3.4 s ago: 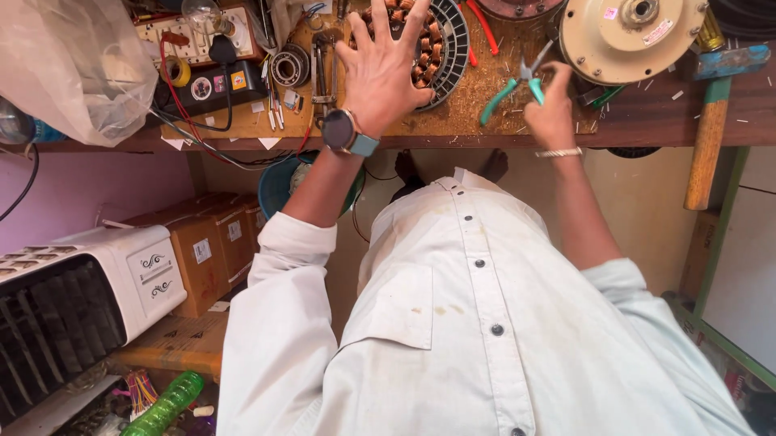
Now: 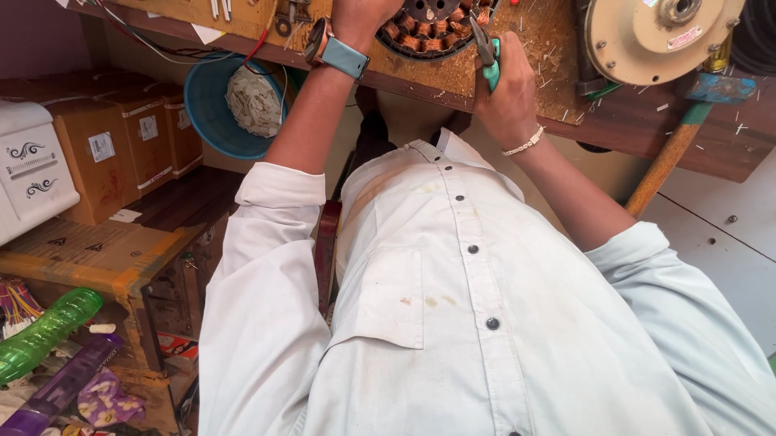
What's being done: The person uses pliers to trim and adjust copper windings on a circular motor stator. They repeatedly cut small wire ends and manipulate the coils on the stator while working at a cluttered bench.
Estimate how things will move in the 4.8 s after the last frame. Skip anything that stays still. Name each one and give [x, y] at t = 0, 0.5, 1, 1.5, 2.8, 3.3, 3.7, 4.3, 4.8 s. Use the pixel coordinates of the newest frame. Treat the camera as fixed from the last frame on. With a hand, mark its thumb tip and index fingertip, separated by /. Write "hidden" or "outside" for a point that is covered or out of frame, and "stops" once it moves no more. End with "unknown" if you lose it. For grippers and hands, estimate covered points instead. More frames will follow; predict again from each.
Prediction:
green-handled pliers: [487, 56] [494, 84] [498, 71] [503, 88] [559, 76] [556, 79] [567, 88] [517, 95] [505, 64]
small clump of copper wire: hidden hidden hidden [495, 15] [515, 30] stops
right hand: [481, 66]/[489, 61] [491, 102]/[456, 96] [481, 92]/[480, 98] [501, 96]/[481, 107] [558, 80]/[569, 65] [573, 90]/[575, 69] [568, 103]/[584, 74] [530, 110]/[534, 77] [508, 84]/[506, 53]

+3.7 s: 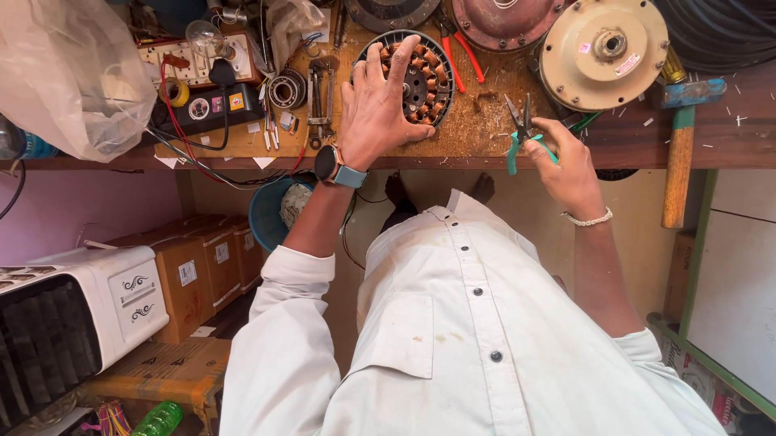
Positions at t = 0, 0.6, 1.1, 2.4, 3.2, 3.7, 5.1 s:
green-handled pliers: [524, 133] [477, 147] [460, 128] [460, 140] [440, 138] [443, 144] [495, 145]
motor stator with copper windings: [405, 85] [398, 95] [392, 90] [397, 90] [389, 86] [390, 82] [396, 92]
left hand: [429, 135]/[413, 36] [365, 67]/[336, 26] [370, 40]/[373, 47] [389, 54]/[375, 45] [390, 49]/[375, 47] [392, 48]/[378, 48] [386, 65]/[365, 47]
right hand: [528, 144]/[535, 120] [489, 155]/[486, 132] [465, 141]/[459, 120] [460, 160]/[462, 155] [442, 147]/[440, 130] [431, 166]/[428, 157] [509, 155]/[509, 133]

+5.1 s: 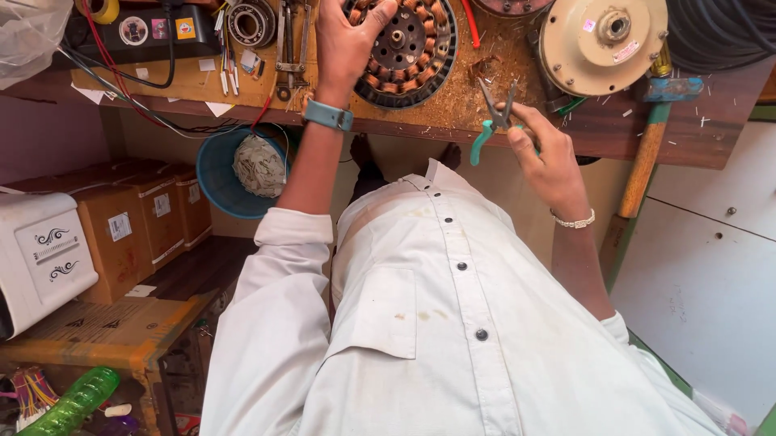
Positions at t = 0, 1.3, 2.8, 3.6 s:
green-handled pliers: [498, 119] [481, 111] [458, 107] [458, 120]
right hand: [512, 132]/[514, 107] [484, 125]/[484, 96] [453, 129]/[449, 94] [450, 129]/[446, 137]

